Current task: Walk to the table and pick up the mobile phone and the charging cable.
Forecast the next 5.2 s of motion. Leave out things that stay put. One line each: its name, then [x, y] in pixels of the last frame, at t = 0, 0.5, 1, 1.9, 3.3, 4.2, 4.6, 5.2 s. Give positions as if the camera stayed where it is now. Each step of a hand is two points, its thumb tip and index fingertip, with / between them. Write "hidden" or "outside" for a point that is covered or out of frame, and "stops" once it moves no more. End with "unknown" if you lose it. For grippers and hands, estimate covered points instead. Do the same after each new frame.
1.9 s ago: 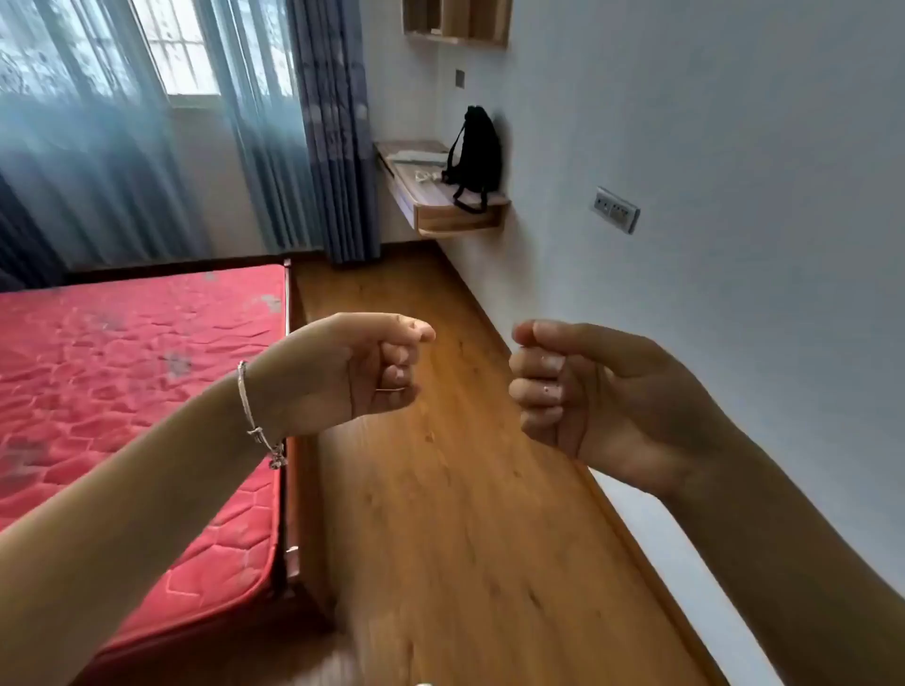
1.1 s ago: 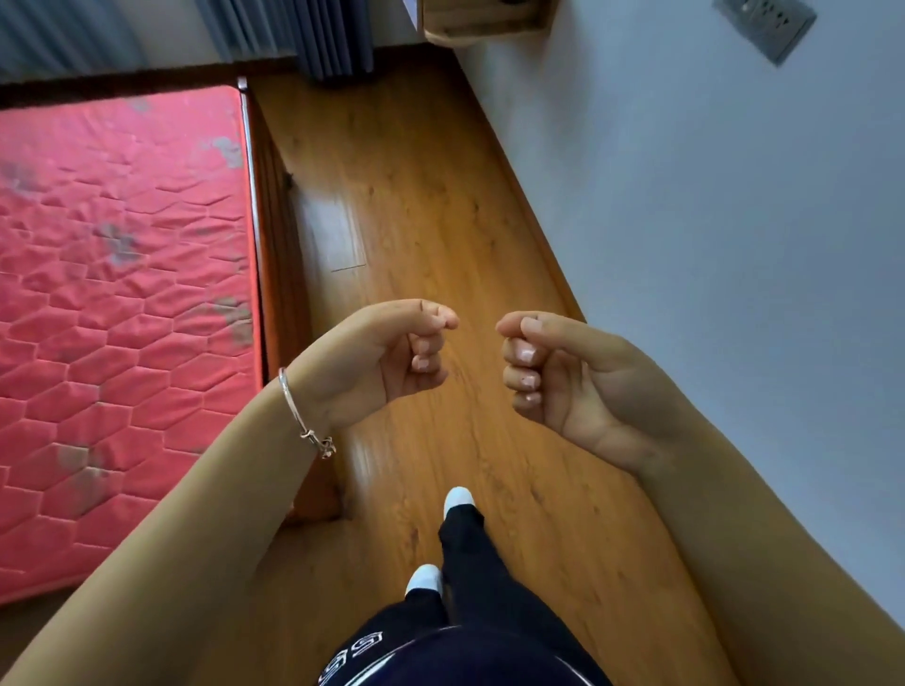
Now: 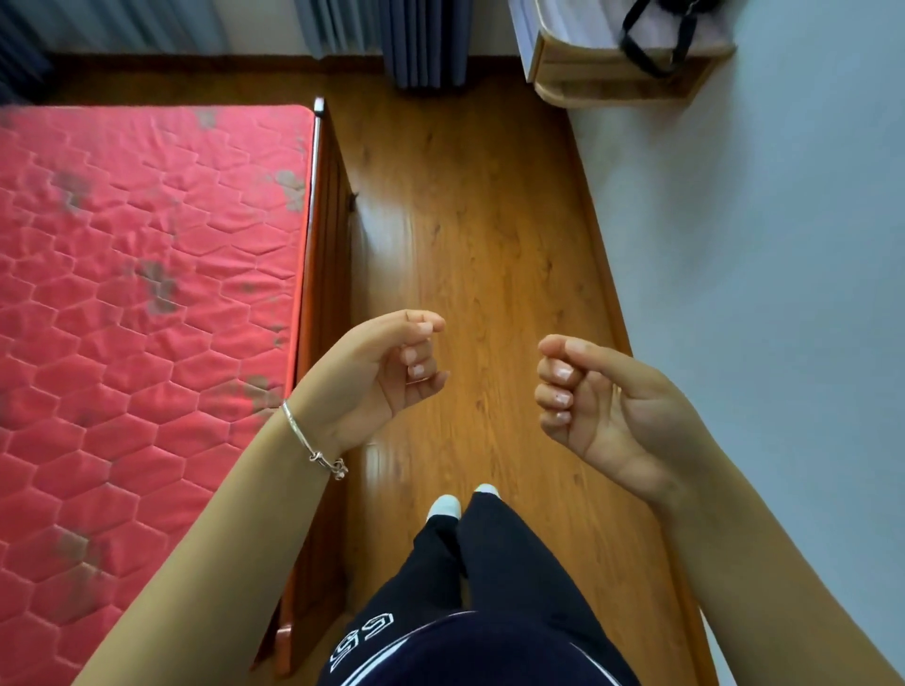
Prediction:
left hand: [430, 330]/[438, 327] [464, 145]/[472, 142] [413, 53]/[418, 43] outside outside outside outside outside
right hand: [563, 345]/[543, 350] [562, 148]/[544, 150] [491, 23]/[475, 25] outside outside outside outside outside

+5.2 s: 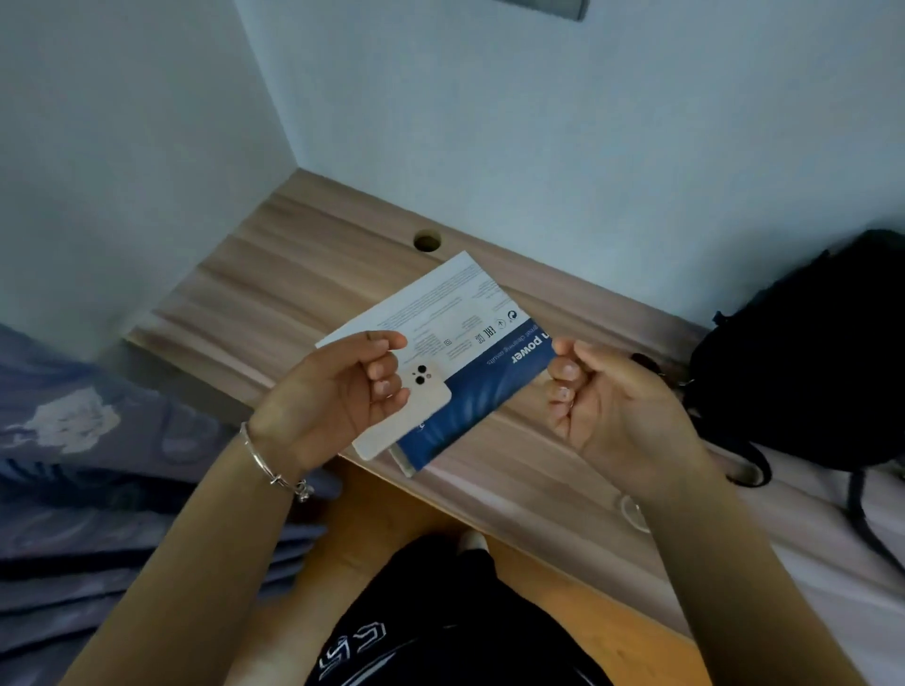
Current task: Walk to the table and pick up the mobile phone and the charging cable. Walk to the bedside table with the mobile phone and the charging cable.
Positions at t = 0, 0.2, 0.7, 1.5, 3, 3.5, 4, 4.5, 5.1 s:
white mobile phone: [406, 413] [406, 413] [406, 413] [404, 403] [567, 433] [587, 420] [613, 418] [719, 456] outside
white charging cable with plug: [635, 512] [635, 512] [635, 512] [635, 512] [712, 511] [696, 516] [738, 520] outside outside
left hand: [388, 345]/[401, 344] [391, 330]/[401, 330] [403, 386]/[395, 373] [418, 430]/[394, 382] [583, 434]/[569, 423] [606, 422]/[590, 400] [627, 417]/[625, 410] [724, 453]/[722, 454] outside
right hand: [571, 347]/[558, 349] [547, 346]/[531, 344] [505, 397]/[493, 394] [525, 448]/[518, 444] [675, 523]/[694, 511] [665, 526]/[686, 516] [703, 526]/[695, 535] [852, 574]/[830, 565] outside

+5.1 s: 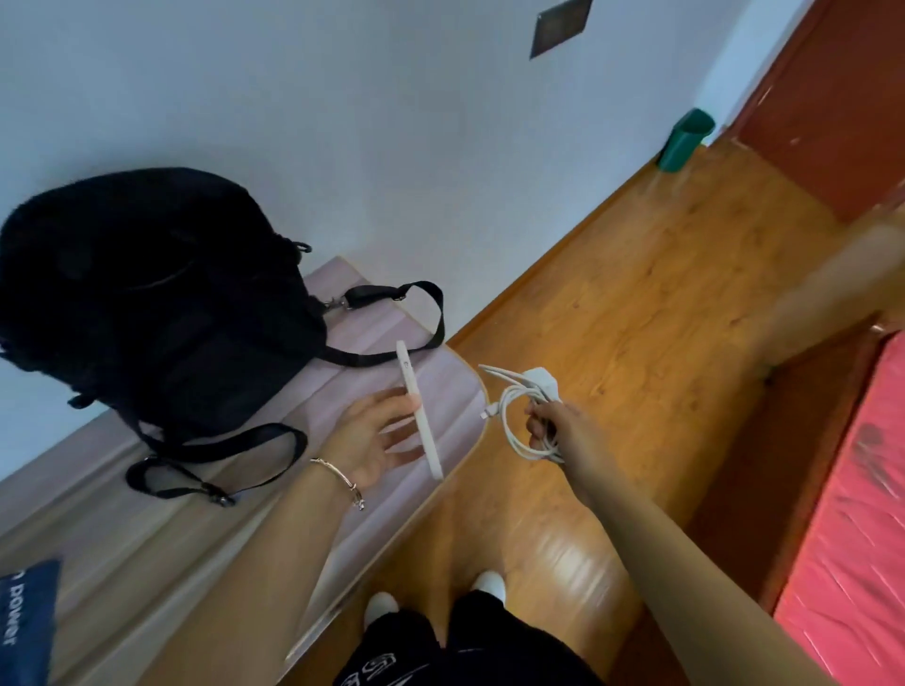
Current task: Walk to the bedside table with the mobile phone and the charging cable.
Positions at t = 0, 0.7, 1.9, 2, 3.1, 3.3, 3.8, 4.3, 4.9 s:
white mobile phone: [420, 410] [673, 329] [862, 171] [872, 159] outside outside outside outside outside
white charging cable with plug: [525, 409] [768, 363] outside outside outside outside outside outside outside
left hand: [421, 406]/[416, 399] [694, 317]/[668, 316] [875, 155]/[859, 163] [884, 143]/[868, 152] outside outside outside outside outside
right hand: [533, 410]/[524, 417] [752, 377]/[749, 375] outside outside outside outside outside outside outside

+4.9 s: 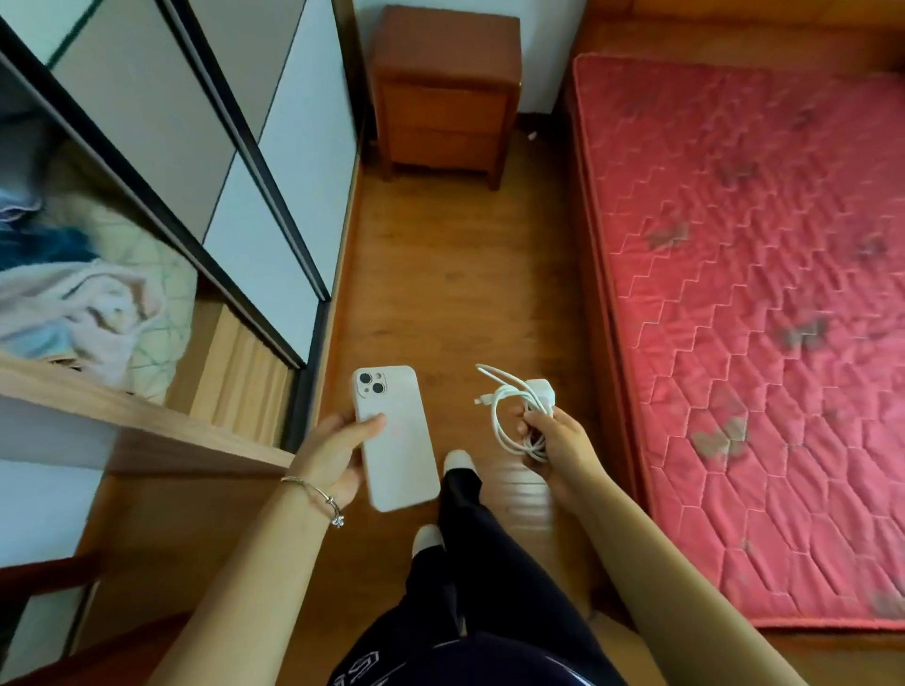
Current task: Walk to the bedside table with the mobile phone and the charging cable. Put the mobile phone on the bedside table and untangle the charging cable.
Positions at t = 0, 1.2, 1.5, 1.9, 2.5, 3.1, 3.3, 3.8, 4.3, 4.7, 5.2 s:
white mobile phone: [396, 438] [392, 135] [379, 86] [401, 58] [416, 3] outside outside outside outside outside [429, 23]
white charging cable with plug: [519, 410] [489, 170] [473, 127] [489, 93] [496, 32] outside outside outside outside [473, 2] [459, 27]
left hand: [384, 419]/[385, 405] [384, 135]/[386, 135] [373, 83]/[370, 95] [395, 62]/[393, 65] [408, 6]/[405, 17] outside outside outside outside [424, 5]/[424, 7] [422, 32]/[423, 30]
right hand: [524, 417]/[511, 414] [494, 175]/[484, 171] [478, 136]/[467, 128] [492, 101]/[483, 94] [500, 40]/[492, 31] outside outside outside outside [476, 5]/outside [463, 28]/[458, 25]

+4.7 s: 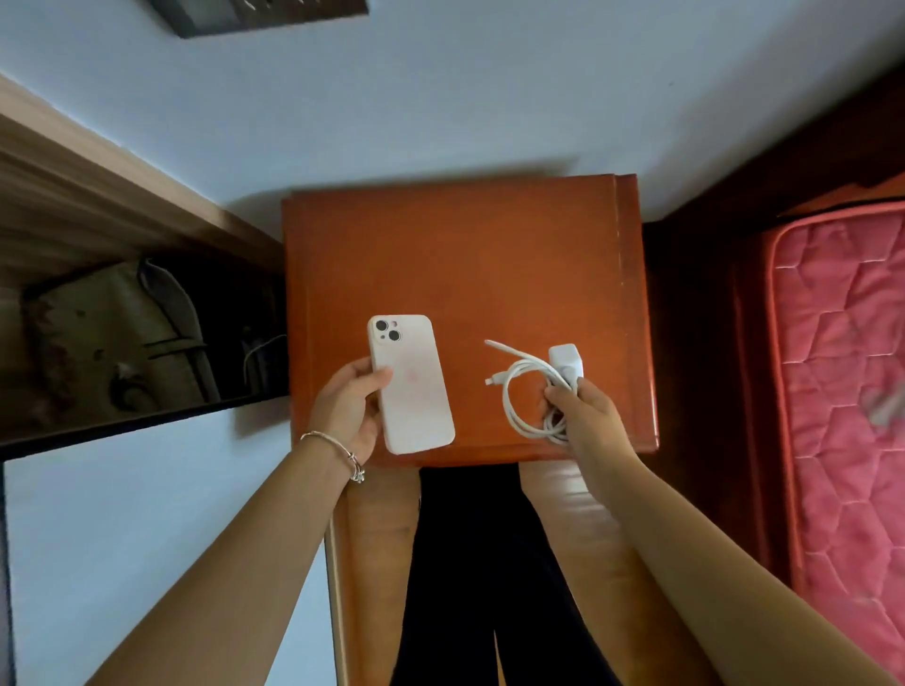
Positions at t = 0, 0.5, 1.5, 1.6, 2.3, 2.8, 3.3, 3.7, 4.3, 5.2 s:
white mobile phone: [412, 383] [409, 345] stops
white charging cable with plug: [539, 389] [492, 355] [487, 362] [486, 364] [493, 323] [637, 64] [395, 90] [333, 154] [338, 169] [319, 145]
left hand: [390, 377]/[389, 358] [393, 347]/[393, 329] [387, 352]/[380, 334] [385, 352]/[379, 335] [351, 272]/[352, 270] outside unknown
right hand: [548, 388]/[538, 393] [502, 352]/[489, 354] [498, 358]/[484, 359] [496, 360]/[483, 361] [508, 311]/[489, 319] [696, 46]/[620, 43] [481, 66]/[420, 106] [469, 90]/[344, 132] [414, 108]/[355, 96] unknown

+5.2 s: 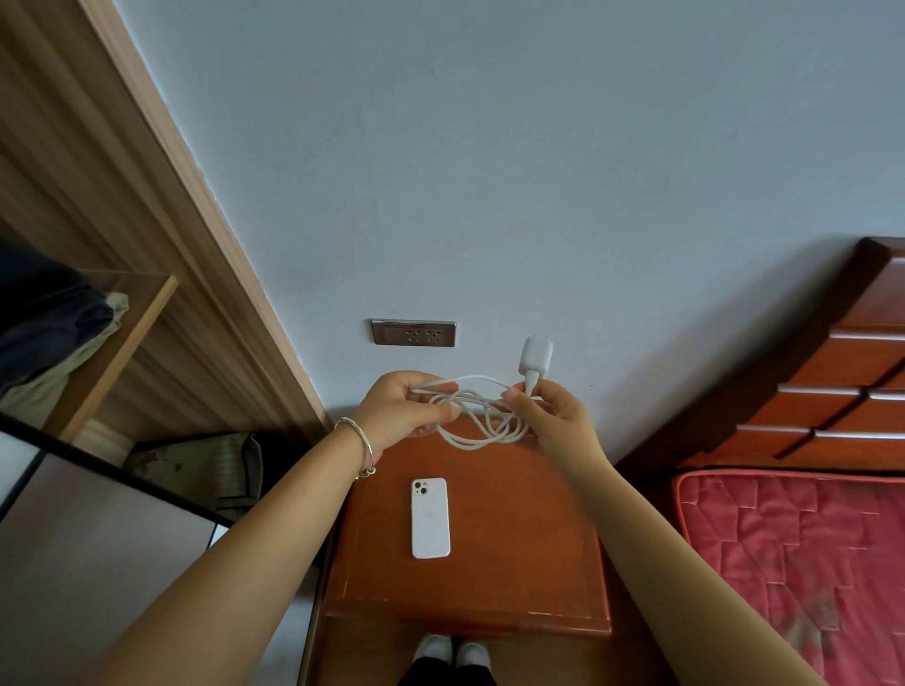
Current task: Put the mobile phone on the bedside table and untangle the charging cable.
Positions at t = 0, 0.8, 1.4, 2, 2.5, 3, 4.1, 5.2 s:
white charging cable with plug: [484, 407] [485, 400] [480, 406] [481, 399] [485, 402] [483, 400] [478, 400] [487, 450]
left hand: [458, 411]/[460, 388] [458, 409]/[441, 387] [462, 407]/[460, 388] [447, 398]/[443, 376] [457, 392]/[458, 368] [452, 393]/[455, 369] [440, 396]/[434, 376] [454, 404]/[463, 393]
right hand: [508, 391]/[506, 394] [512, 381]/[506, 385] [505, 382]/[486, 391] [504, 385]/[495, 391] [511, 383]/[499, 398] [510, 381]/[496, 381] [508, 390]/[500, 389] [505, 378]/[488, 403]

